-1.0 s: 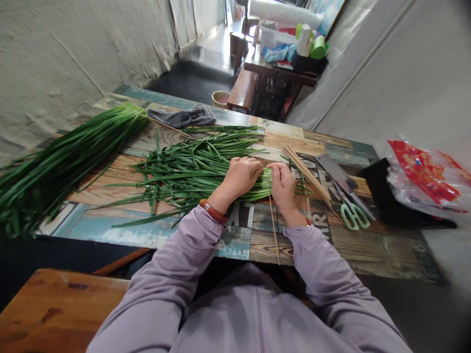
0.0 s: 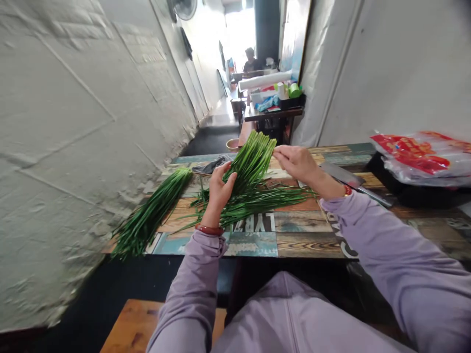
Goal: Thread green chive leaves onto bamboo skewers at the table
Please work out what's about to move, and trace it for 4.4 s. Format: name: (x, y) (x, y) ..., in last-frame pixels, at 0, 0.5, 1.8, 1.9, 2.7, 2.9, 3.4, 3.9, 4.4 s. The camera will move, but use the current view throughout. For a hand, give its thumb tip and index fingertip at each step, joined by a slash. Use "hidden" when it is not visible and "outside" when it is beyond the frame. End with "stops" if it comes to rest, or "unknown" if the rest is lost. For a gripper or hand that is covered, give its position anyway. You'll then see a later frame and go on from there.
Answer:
skewer of green chives: (247, 165) (242, 155) (258, 148) (237, 156) (156, 201) (162, 198) (166, 194) (157, 207) (157, 204)
left hand: (235, 173)/(232, 163) (250, 156)/(244, 138) (275, 197)/(278, 185) (266, 202)/(269, 189) (147, 211)/(146, 209) (155, 204)/(153, 202) (172, 192)/(159, 181) (184, 187)/(173, 180) (212, 199)/(206, 184)
right hand: (275, 155)/(272, 160) (269, 116)/(270, 130) unknown

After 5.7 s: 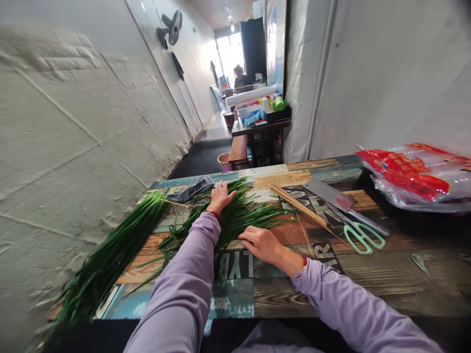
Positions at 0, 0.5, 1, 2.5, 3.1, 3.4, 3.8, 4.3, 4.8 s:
thin bamboo skewer: (302, 229) (302, 229) (302, 229) (302, 229) (302, 229) (302, 229) (302, 229) (311, 241) (313, 226)
left hand: (235, 192)/(227, 183) (238, 210)/(230, 193) (231, 217)/(229, 209) (223, 291)/(230, 273) (213, 275)/(216, 269) (193, 270)/(196, 265) (213, 244)/(215, 235) (232, 269)/(233, 257) (235, 243)/(238, 233)
right hand: (242, 243)/(238, 241) (244, 241)/(241, 240) (246, 243)/(242, 238) (245, 251)/(242, 251) (246, 249)/(244, 251) (245, 247)/(244, 249) (248, 237)/(246, 238) (285, 212)/(283, 212) (309, 220)/(304, 217)

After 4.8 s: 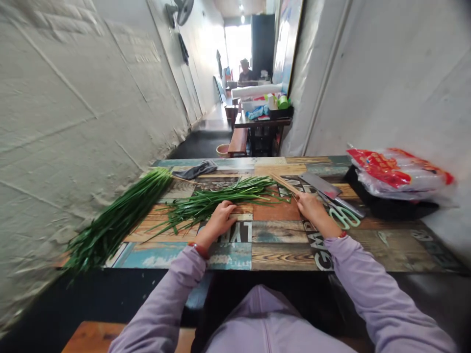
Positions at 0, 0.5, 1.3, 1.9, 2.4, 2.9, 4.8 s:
thin bamboo skewer: (303, 209) (303, 212) (266, 218) (278, 225) (283, 220) (281, 221) (279, 226)
green chive stalk: (223, 209) (223, 200) (229, 197) (235, 194) (254, 194) (246, 199) hidden
green chive stalk: hidden hidden hidden hidden hidden (251, 172) (242, 198)
left hand: (234, 217)/(238, 208) (238, 201)/(240, 199) (244, 191)/(247, 191) (246, 193)/(248, 194) (261, 190)/(260, 194) (262, 165)/(263, 168) (252, 192)/(254, 196)
right hand: (300, 202)/(297, 200) (302, 212)/(301, 211) (259, 212)/(258, 211) (260, 195)/(258, 196) (275, 184)/(273, 184) (274, 185)/(273, 185) (263, 195)/(259, 194)

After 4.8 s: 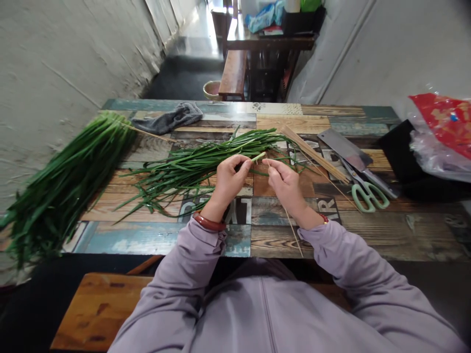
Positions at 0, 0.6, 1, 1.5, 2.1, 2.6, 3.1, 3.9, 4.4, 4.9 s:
green chive stalk: (234, 170) (232, 165) (233, 171) (236, 172) (238, 173) (237, 174) (238, 178) (233, 183) (235, 179) (239, 182)
left hand: (251, 161)/(252, 167) (246, 158)/(247, 163) (249, 161)/(251, 165) (254, 164)/(257, 164) (255, 164)/(258, 167) (257, 166)/(257, 170) (259, 169)/(260, 172) (259, 173)/(263, 175) (238, 150)/(239, 150) (249, 160)/(252, 160)
right hand: (267, 167)/(259, 163) (260, 173)/(262, 178) (264, 173)/(256, 170) (263, 171)/(255, 165) (264, 173)/(254, 167) (262, 171)/(259, 176) (263, 169)/(263, 175) (262, 171)/(264, 170) stops

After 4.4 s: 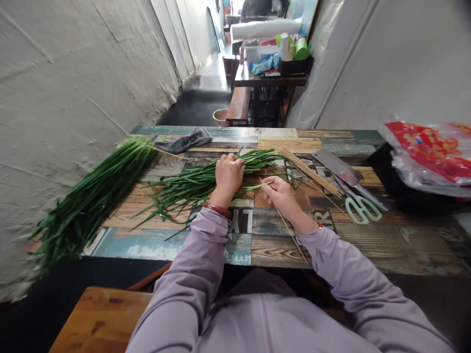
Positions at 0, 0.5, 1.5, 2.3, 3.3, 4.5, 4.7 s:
green chive stalk: hidden (241, 175) (241, 184) (242, 185) (242, 185) (237, 190) (238, 190)
left hand: (243, 166)/(243, 166) (252, 175)/(255, 175) (258, 179)/(260, 182) (258, 180)/(261, 184) (257, 180)/(259, 184) (252, 179)/(253, 180) (239, 172)/(241, 174)

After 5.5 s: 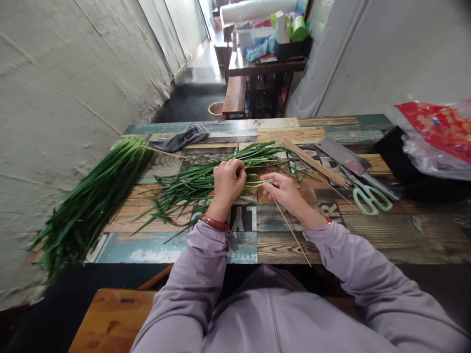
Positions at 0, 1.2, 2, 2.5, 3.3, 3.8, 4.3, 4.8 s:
thin bamboo skewer: (288, 225) (291, 215) (295, 218) (289, 218) stops
green chive stalk: (232, 174) (238, 182) (242, 182) (240, 191) hidden hidden hidden hidden
green chive stalk: hidden hidden (222, 166) (226, 172) (239, 180) stops
left hand: (242, 170)/(246, 170) (255, 175)/(258, 176) (238, 164)/(243, 164) (238, 167)/(242, 169) (256, 175)/(260, 176) stops

